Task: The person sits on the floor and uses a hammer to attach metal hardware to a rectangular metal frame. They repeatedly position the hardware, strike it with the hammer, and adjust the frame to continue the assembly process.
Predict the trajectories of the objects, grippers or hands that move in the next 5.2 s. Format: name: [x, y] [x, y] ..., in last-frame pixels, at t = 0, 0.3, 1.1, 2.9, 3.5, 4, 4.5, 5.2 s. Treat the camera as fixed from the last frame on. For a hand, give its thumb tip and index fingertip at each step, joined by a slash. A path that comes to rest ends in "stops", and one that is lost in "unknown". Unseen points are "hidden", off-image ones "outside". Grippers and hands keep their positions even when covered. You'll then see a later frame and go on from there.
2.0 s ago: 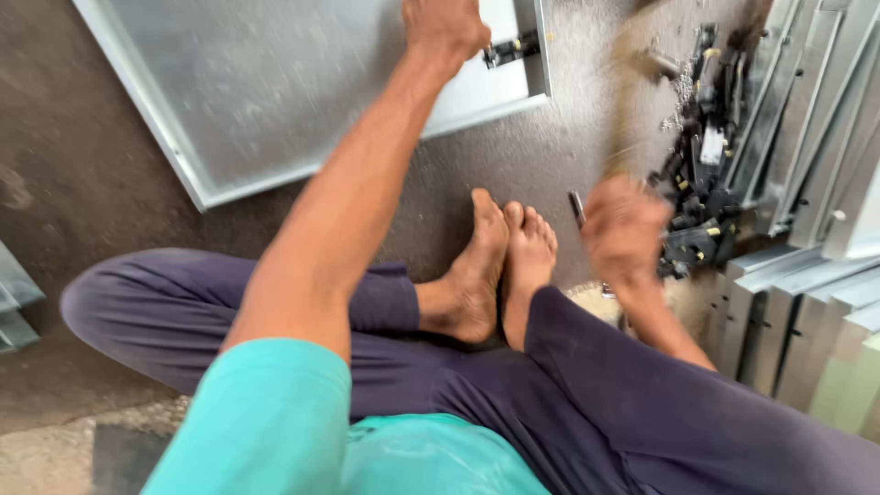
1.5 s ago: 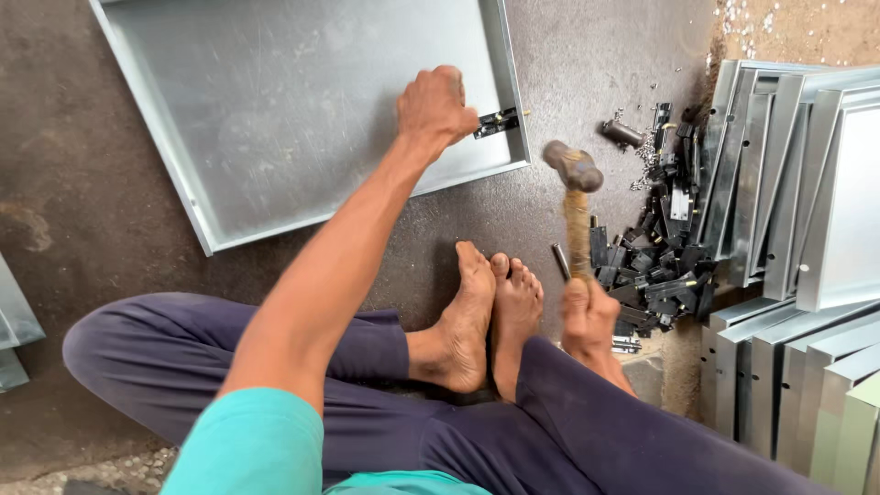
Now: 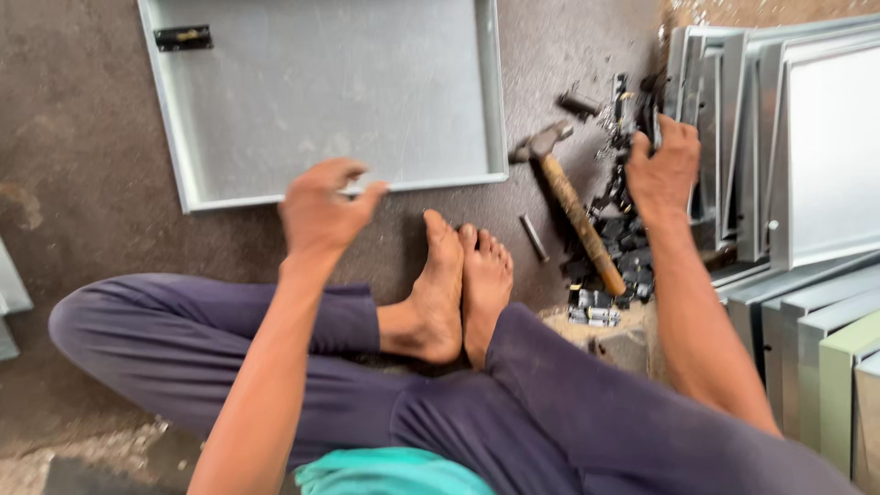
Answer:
wooden-handled hammer: [571, 199] [571, 199] [571, 199] [518, 111] [568, 160] [508, 97] [638, 106] [574, 150]
rectangular metal tray frame: [330, 89] [297, 84] stops
black spring latch: hidden hidden [408, 45] outside outside [431, 6] [446, 2] outside
short steel punch: [353, 190] [366, 195] [341, 77] [414, 32] [410, 44] [407, 47] [433, 61] hidden
left hand: [374, 185]/[353, 184] [392, 205]/[362, 208] [382, 84]/[377, 51] [446, 27]/[441, 20] [437, 38]/[427, 33] [429, 43]/[423, 43] [430, 62]/[435, 46] unknown
right hand: [638, 129]/[652, 118] [672, 135]/[688, 116] [580, 60]/[588, 55] [482, 60]/[495, 44] [570, 192]/[575, 187] [517, 134]/[523, 163] [622, 140]/[604, 168] [581, 193]/[570, 225]

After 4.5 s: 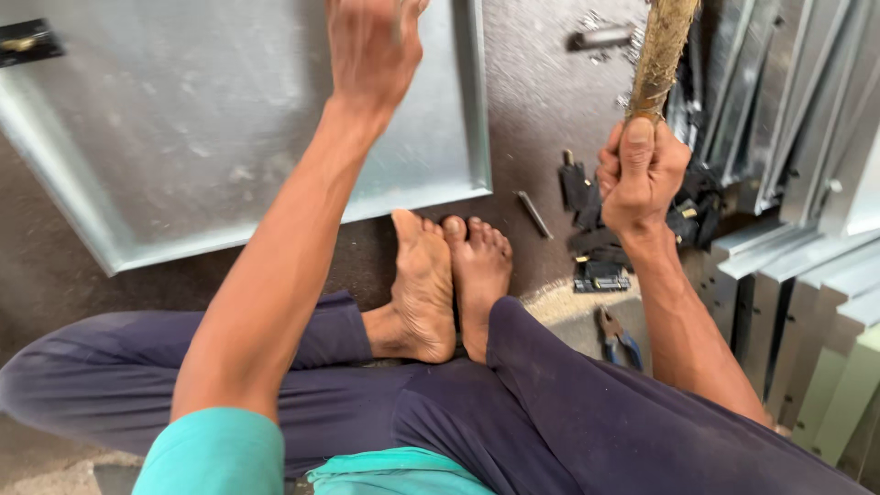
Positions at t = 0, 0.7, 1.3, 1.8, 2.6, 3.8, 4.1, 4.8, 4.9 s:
wooden-handled hammer: [660, 55] [578, 104] [537, 12] [629, 92] [591, 169] [588, 158] stops
black spring latch: outside outside outside outside [438, 22] outside outside outside outside
thin steel rod: [535, 214] hidden hidden outside [567, 101] stops
right hand: [645, 126]/[618, 154] [589, 175]/[574, 208] [570, 86]/[567, 136] [625, 167]/[608, 201] [600, 224]/[595, 252] [596, 217]/[590, 249] stops

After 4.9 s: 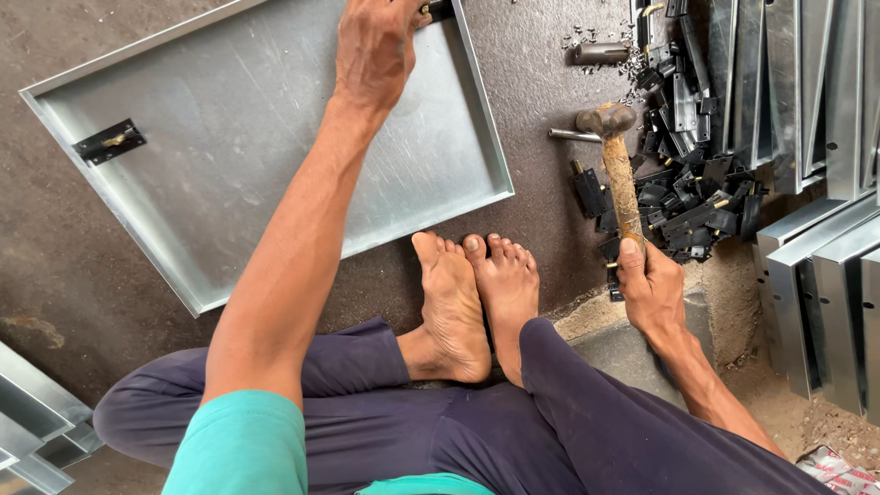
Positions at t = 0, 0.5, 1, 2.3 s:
wooden-handled hammer: [619, 183] [620, 181] [624, 187] [657, 69]
black spring latch: [435, 11] [424, 6] [426, 45] [426, 45]
thick steel cylinder: [600, 54] [600, 54] [600, 54] [425, 17]
left hand: [421, 8]/outside [422, 24]/[410, 0] [428, 53]/[417, 23] [428, 20]/outside
right hand: [626, 241]/[624, 272] [625, 243]/[622, 273] [628, 246]/[622, 273] [648, 181]/[624, 201]

